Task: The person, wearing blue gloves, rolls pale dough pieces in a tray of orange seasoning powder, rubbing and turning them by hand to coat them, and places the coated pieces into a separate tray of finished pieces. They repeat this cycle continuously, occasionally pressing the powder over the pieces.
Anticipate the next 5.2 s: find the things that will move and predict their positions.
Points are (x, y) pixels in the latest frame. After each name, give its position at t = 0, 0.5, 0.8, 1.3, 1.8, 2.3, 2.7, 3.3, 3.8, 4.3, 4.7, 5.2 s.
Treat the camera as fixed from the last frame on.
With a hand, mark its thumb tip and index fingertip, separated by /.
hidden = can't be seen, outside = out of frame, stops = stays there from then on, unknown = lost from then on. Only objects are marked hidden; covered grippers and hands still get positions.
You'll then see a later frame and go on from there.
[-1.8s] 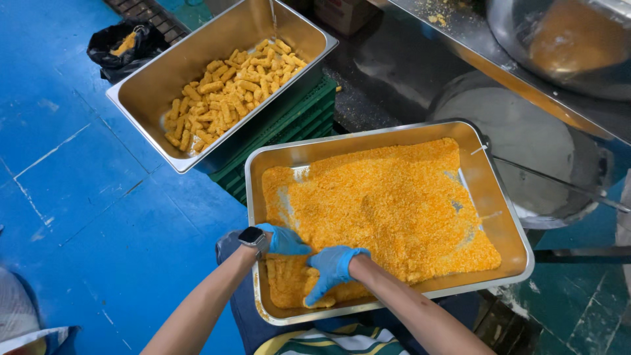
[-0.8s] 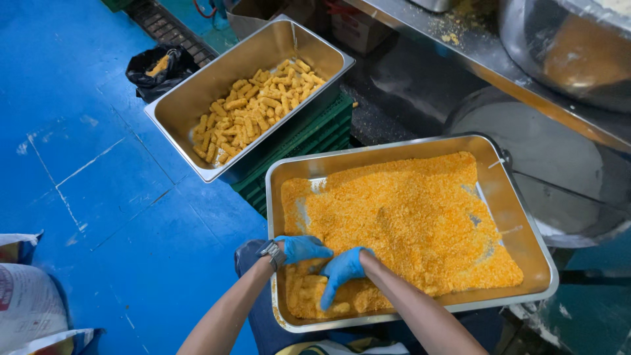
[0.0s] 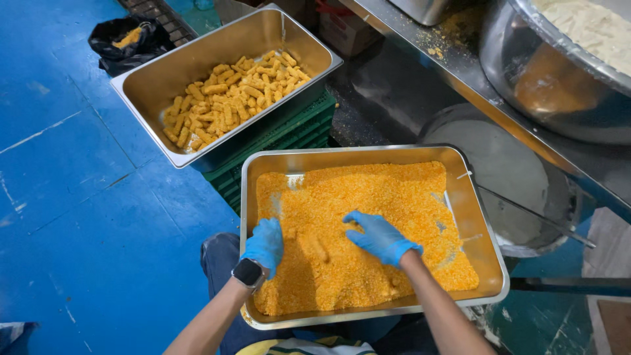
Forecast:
handful of crumb-coated dough sticks: hidden hidden (324, 259) (332, 225) (362, 228) (344, 252) (348, 248) (352, 249) (369, 253) hidden hidden hidden
small cluster of crumb-coated dough sticks: hidden hidden hidden hidden hidden hidden hidden hidden (332, 239) (306, 229) (345, 227) (347, 235)
left hand: (281, 231)/(275, 227) (285, 254)/(275, 237) (295, 251)/(283, 241) (336, 235)/(326, 208) (279, 274)/(273, 255) (315, 261)/(307, 248) (347, 241)/(343, 220) (344, 234)/(345, 238) (322, 225)/(327, 229) (304, 230)/(303, 219) (345, 232)/(343, 221) (343, 234)/(338, 223)
right hand: (348, 236)/(348, 222) (297, 260)/(304, 247) (324, 247)/(309, 249) (349, 219)/(324, 214) (378, 216)/(364, 205) (361, 239)/(341, 230) (363, 240)/(347, 227) (356, 245)/(354, 227) (387, 234)/(371, 232) (315, 176)/(311, 168) (351, 237)/(351, 225) (357, 236)/(354, 229)

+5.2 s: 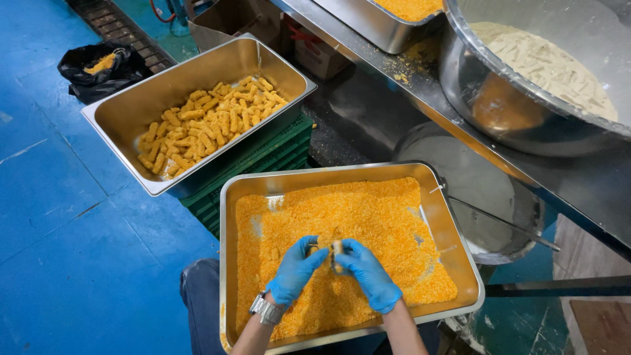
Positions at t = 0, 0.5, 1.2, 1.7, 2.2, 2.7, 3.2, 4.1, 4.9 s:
small cluster of crumb-coated dough sticks: (329, 253) (338, 257) (350, 262) (352, 254) hidden hidden hidden (343, 259) hidden
left hand: (325, 253)/(320, 242) (328, 253)/(321, 231) (328, 248)/(321, 243) (326, 242)/(321, 228) (324, 252)/(320, 231) (288, 249)/(287, 234) (311, 265)/(307, 245) (340, 255)/(341, 253) (303, 241)/(295, 229)
right hand: (339, 254)/(336, 247) (336, 266)/(344, 241) (349, 268)/(352, 254) (363, 243)/(355, 237) (327, 288)/(338, 264) (308, 298)/(316, 269) (336, 283)/(342, 260) (356, 249)/(345, 245) (330, 265)/(335, 243)

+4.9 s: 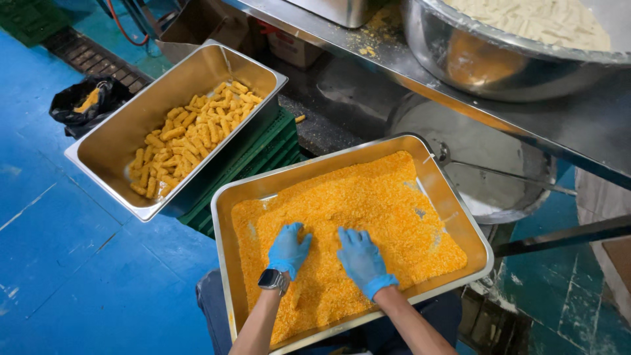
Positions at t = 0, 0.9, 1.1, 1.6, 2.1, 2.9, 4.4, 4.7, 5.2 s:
small cluster of crumb-coated dough sticks: hidden (363, 233) (388, 242) (379, 264) (329, 221) hidden hidden hidden hidden
handful of crumb-coated dough sticks: hidden hidden hidden hidden hidden hidden (350, 256) (340, 253) (375, 252)
left hand: (309, 234)/(301, 224) (365, 237)/(359, 222) (333, 258)/(324, 247) (311, 282)/(303, 281) (318, 259)/(297, 241) (311, 267)/(305, 279) (310, 236)/(300, 233) (311, 256)/(301, 255) (333, 301)/(325, 288)
right hand: (340, 252)/(341, 230) (383, 223)/(362, 223) (378, 242)/(372, 239) (367, 271)/(360, 263) (333, 200)/(320, 201) (405, 245)/(402, 247) (347, 249)/(359, 239) (329, 261)/(346, 239) (364, 249)/(362, 243)

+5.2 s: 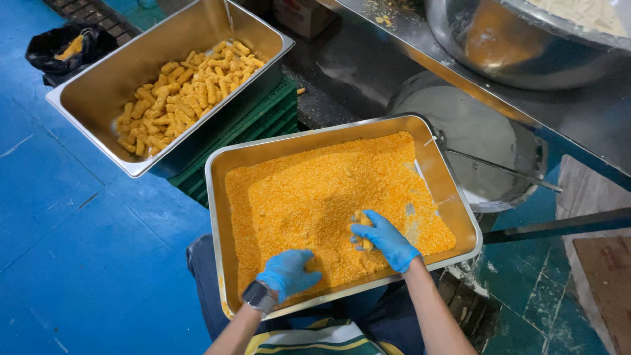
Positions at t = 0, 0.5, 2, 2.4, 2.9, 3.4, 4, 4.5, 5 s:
handful of crumb-coated dough sticks: (365, 231) (330, 232) hidden hidden hidden hidden hidden hidden hidden
handful of crumb-coated dough sticks: hidden hidden hidden hidden (348, 224) (354, 227) (341, 195) (330, 226) (340, 225)
left hand: (320, 275)/(312, 262) (323, 240)/(320, 223) (309, 251)/(301, 248) (300, 221)/(302, 220) (316, 203)/(311, 197) (304, 269)/(312, 245) (267, 222)/(270, 218) (310, 197)/(304, 184) (307, 216)/(313, 214)
right hand: (355, 227)/(353, 221) (346, 217)/(327, 213) (351, 235)/(371, 236) (322, 237)/(321, 234) (353, 203)/(336, 205) (353, 207)/(348, 210) (339, 178)/(333, 183) (346, 208)/(324, 205) (355, 207)/(332, 207)

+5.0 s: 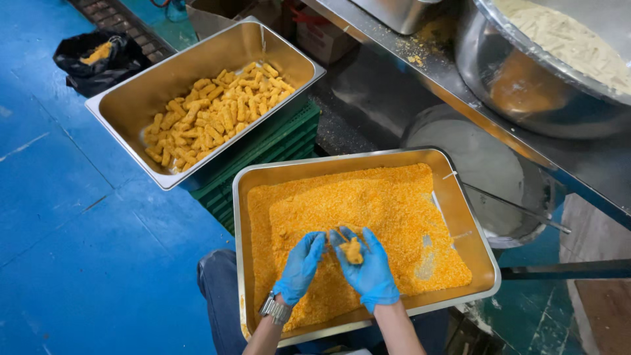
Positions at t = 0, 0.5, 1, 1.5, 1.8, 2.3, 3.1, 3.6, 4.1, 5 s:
handful of crumb-coated dough sticks: (352, 250) (374, 274) (299, 163) hidden hidden hidden hidden hidden hidden hidden
left hand: (321, 239)/(325, 237) (352, 238)/(349, 229) (294, 247)/(275, 225) (322, 251)/(312, 238) (348, 237)/(342, 231) (291, 232)/(294, 223) (300, 233)/(300, 223) (325, 227)/(316, 216) (304, 268)/(298, 257) (311, 234)/(316, 227)
right hand: (368, 233)/(345, 231) (387, 252)/(368, 253) (322, 149)/(305, 152) (343, 267)/(345, 241) (362, 243)/(357, 237) (330, 226)/(334, 209) (327, 234)/(327, 227) (345, 218)/(331, 219) (347, 233)/(342, 235) (348, 243)/(341, 241)

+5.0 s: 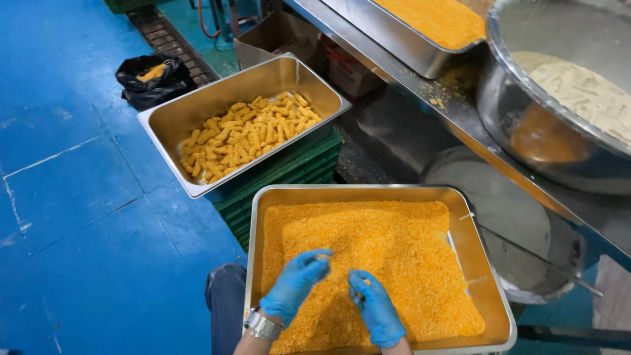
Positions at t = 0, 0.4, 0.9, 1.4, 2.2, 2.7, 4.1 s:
left hand: (320, 259)/(326, 253) (298, 197)/(290, 188) (318, 272)/(305, 252) (329, 314)/(308, 288) (335, 243)/(344, 244) (334, 248)/(322, 220) (353, 227)/(358, 220)
right hand: (357, 274)/(350, 271) (349, 276)/(345, 279) (326, 176)/(316, 167) (398, 298)/(420, 282) (377, 253)/(365, 247) (380, 270)/(383, 258) (369, 223)/(363, 217)

